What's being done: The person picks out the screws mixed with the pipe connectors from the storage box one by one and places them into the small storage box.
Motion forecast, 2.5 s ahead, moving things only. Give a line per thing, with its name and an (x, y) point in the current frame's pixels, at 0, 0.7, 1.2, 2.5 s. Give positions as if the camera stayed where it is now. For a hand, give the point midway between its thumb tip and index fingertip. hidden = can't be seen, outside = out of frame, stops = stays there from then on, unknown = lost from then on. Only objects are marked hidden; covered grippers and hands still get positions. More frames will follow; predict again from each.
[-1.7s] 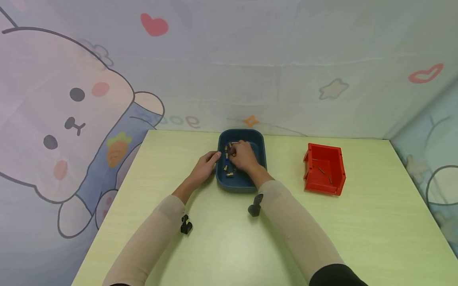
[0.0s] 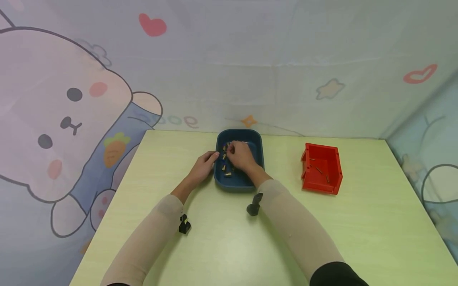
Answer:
thin metal screw: (228, 149) (226, 150) (231, 150) (242, 150)
right hand: (227, 151) (226, 150) (230, 151) (240, 152)

